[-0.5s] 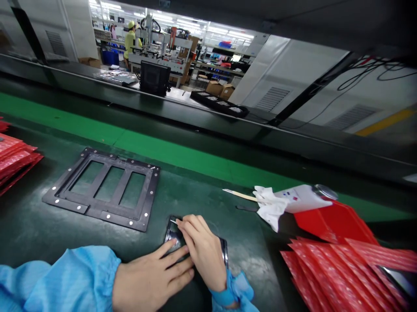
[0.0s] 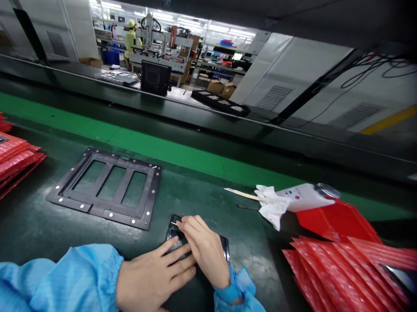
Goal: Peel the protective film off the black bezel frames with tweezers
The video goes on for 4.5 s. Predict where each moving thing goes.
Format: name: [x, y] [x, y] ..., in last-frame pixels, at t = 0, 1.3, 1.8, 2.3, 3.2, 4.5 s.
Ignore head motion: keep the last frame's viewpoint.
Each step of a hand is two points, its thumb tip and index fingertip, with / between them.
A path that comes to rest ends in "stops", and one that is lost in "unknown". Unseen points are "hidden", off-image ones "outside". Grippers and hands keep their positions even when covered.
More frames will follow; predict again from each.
metal tweezers: [177, 225] [178, 225] [177, 228] [177, 224] [178, 229] [196, 238]
right hand: [185, 227]/[177, 232] [184, 226]/[178, 232] [182, 229]/[176, 234] [184, 226]/[178, 231] [181, 229]/[178, 232] [194, 234]/[193, 241]

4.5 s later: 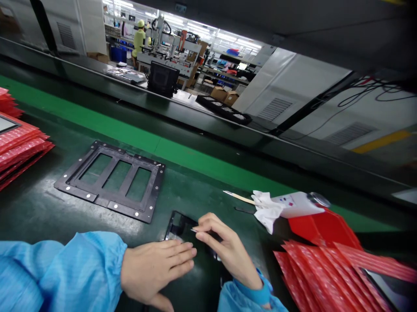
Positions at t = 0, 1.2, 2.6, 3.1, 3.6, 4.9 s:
black bezel frame: [190, 271] [190, 271] [190, 271] [190, 271] [190, 271] [188, 292]
metal tweezers: [198, 231] [182, 218] [240, 205] [258, 251] [236, 238] [264, 291]
left hand: outside/[198, 262] outside/[200, 262] [174, 218]/[169, 222] unknown
right hand: [196, 228]/[195, 234] [186, 217]/[183, 222] [235, 213]/[237, 205] [249, 246]/[249, 243] [228, 236]/[226, 232] [259, 301]/[253, 282]

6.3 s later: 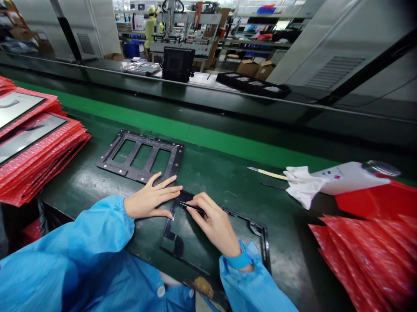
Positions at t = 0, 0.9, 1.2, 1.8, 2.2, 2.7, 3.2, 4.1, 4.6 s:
metal tweezers: [192, 206] [170, 238] [167, 242] [183, 223] [188, 213] [188, 212] [185, 200] [183, 195] [182, 195]
left hand: [173, 216]/[183, 193] [174, 216]/[183, 194] [175, 218]/[182, 194] [175, 219]/[178, 176] [175, 221]/[176, 174] [176, 220]/[176, 172] [176, 220]/[177, 174] [177, 221]/[181, 201] [175, 235]/[179, 204]
right hand: [191, 206]/[188, 206] [173, 235]/[174, 242] [171, 240]/[171, 247] [186, 221]/[185, 227] [193, 212]/[190, 217] [193, 210]/[189, 214] [191, 198]/[186, 205] [190, 195]/[185, 201] [186, 196]/[183, 201]

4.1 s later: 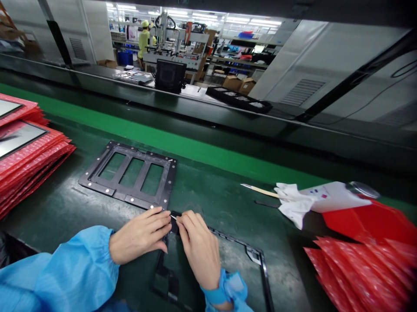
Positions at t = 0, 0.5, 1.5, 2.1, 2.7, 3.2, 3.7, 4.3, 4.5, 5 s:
black bezel frame: [210, 270] [210, 270] [210, 270] [210, 270] [218, 264] [232, 275] [235, 267] stops
metal tweezers: [176, 219] [175, 218] [174, 217] [174, 216] [211, 262] [201, 249] [195, 249] [192, 247] stops
left hand: [169, 253]/[174, 226] [166, 270]/[172, 229] [166, 253]/[172, 230] [164, 251]/[171, 230] [172, 267]/[172, 243] [181, 310]/[193, 290] [188, 300]/[197, 283] [189, 298]/[197, 283] stops
right hand: [183, 220]/[178, 226] [179, 220]/[176, 226] [178, 219]/[173, 224] [178, 216]/[175, 224] [209, 259]/[202, 254] [204, 251]/[196, 244] [199, 250]/[191, 248] [196, 249]/[190, 251] [195, 246]/[191, 253] [197, 245]/[191, 248]

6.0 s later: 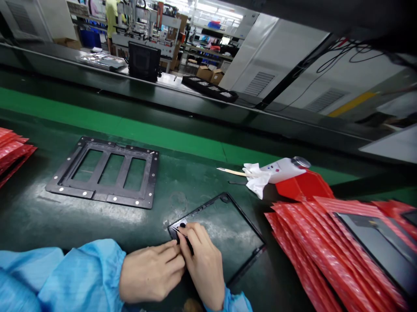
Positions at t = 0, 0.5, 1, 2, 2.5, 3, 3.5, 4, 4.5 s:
black bezel frame: [217, 243] [217, 243] [217, 243] [199, 226] stops
metal tweezers: [180, 232] [179, 230] [178, 232] [187, 233] [187, 240] [176, 240] stops
left hand: [181, 277]/[184, 266] [181, 278]/[182, 267] [181, 276]/[181, 267] [196, 301]/[198, 272] [162, 269]/[180, 212] [171, 262]/[182, 214] [171, 262]/[182, 216] unknown
right hand: [184, 233]/[179, 233] [182, 231]/[177, 237] [182, 234]/[176, 236] [192, 232]/[187, 236] [188, 239]/[183, 240] [182, 244]/[174, 245] stops

